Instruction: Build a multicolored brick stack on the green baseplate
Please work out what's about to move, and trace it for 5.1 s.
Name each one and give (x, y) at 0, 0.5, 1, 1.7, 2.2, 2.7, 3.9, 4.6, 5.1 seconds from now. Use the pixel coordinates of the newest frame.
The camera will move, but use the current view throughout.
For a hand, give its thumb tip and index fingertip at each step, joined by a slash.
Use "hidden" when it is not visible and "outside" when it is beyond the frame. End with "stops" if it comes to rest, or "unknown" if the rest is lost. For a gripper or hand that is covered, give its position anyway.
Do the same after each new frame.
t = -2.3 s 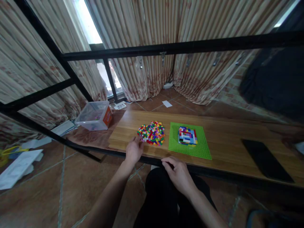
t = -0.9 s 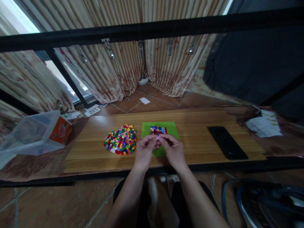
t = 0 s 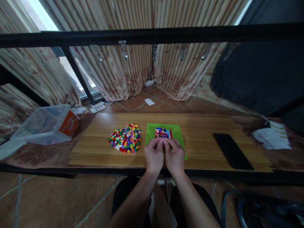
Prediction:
small pink brick: (163, 141) (164, 135) (162, 133) (162, 134) (167, 133) (156, 136) (160, 134) stops
left hand: (162, 141)/(164, 141) (153, 137)/(154, 137) (153, 138)/(154, 137) (154, 138)/(156, 138) (155, 138)/(156, 137) (157, 137)/(157, 135) (164, 144)/(164, 135) stops
right hand: (166, 141)/(161, 141) (166, 134)/(164, 136) (164, 133)/(164, 137) (163, 132)/(163, 136) (168, 132)/(166, 135) (158, 138)/(155, 137) (163, 133)/(161, 134) (165, 132)/(164, 132) (164, 132)/(163, 131)

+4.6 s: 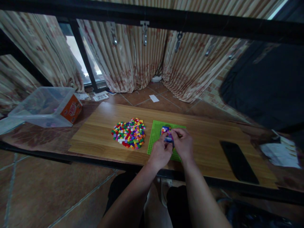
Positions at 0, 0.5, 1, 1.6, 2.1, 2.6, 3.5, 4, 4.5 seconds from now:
small green brick: hidden hidden hidden hidden hidden (143, 138) (157, 136) (166, 131) (166, 132)
left hand: (171, 144)/(170, 131) (171, 145)/(170, 132) (170, 146)/(170, 133) (147, 130)/(148, 128) (122, 128)/(124, 127) (139, 129)/(139, 128) (159, 137)/(157, 136) (160, 134)/(158, 133) (159, 136)/(159, 134)
right hand: (172, 131)/(171, 131) (171, 131)/(170, 130) (170, 131)/(169, 130) (154, 141)/(150, 142) (136, 149)/(136, 144) (145, 141)/(143, 136) (160, 137)/(155, 135) (170, 133)/(166, 131) (168, 133)/(164, 132)

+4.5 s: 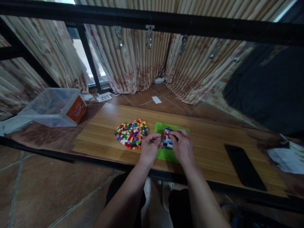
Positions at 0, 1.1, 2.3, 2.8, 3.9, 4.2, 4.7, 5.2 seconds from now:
left hand: (162, 138)/(162, 136) (165, 141)/(170, 134) (164, 139)/(168, 134) (164, 137)/(165, 129) (165, 142)/(169, 135) stops

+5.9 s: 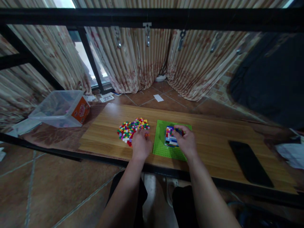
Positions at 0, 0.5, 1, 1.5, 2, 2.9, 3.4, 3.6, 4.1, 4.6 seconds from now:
small orange brick: hidden hidden (148, 137) (163, 133) (167, 130) (167, 130) (167, 131) (167, 131) (171, 131) (166, 132)
left hand: (146, 137)/(150, 133) (145, 142)/(148, 140) (150, 136)/(151, 136) (164, 136)/(164, 132) (162, 137)/(162, 131) (164, 140)/(168, 131) (164, 140)/(168, 131) (163, 140)/(168, 131) (163, 139)/(164, 130) (166, 136)/(165, 128)
right hand: (174, 131)/(173, 128) (174, 131)/(172, 129) (175, 130)/(173, 128) (166, 134)/(162, 133) (170, 132)/(166, 132) (170, 130)/(167, 130) (170, 132)/(166, 131) (170, 132)/(166, 131) (174, 131)/(170, 129) (168, 135)/(165, 134)

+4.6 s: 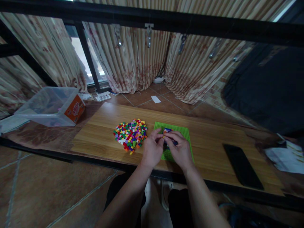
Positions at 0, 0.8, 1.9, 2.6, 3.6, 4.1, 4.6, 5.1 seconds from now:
small purple-blue brick: hidden hidden hidden hidden (150, 140) (164, 137) (163, 138) (167, 135)
left hand: (163, 139)/(163, 130) (160, 143)/(164, 135) (161, 144)/(167, 136) (155, 142)/(160, 136) (150, 143)/(151, 133) (163, 141)/(164, 133) (164, 140)/(164, 139) (161, 142)/(163, 135)
right hand: (166, 138)/(163, 136) (167, 135)/(164, 134) (169, 137)/(164, 135) (174, 136)/(169, 133) (168, 137)/(164, 134) (166, 140)/(163, 138) (168, 140)/(163, 139) (170, 136)/(167, 136)

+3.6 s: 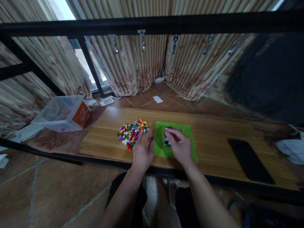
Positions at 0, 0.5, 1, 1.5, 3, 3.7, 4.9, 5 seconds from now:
small purple-blue brick: (152, 139) (165, 135) (164, 136) (169, 133) (168, 134) (168, 134) (169, 134) (172, 132)
left hand: (152, 141)/(153, 132) (164, 139)/(165, 131) (165, 138)/(165, 137) (163, 140)/(165, 134) (164, 140)/(168, 134) (164, 140)/(166, 133) (165, 139)/(164, 132) (164, 139)/(164, 132)
right hand: (168, 135)/(165, 132) (167, 138)/(164, 136) (169, 137)/(164, 137) (171, 134)/(169, 134) (171, 135)/(168, 134) (171, 135)/(167, 134) (172, 135)/(169, 134) (175, 134)/(172, 133)

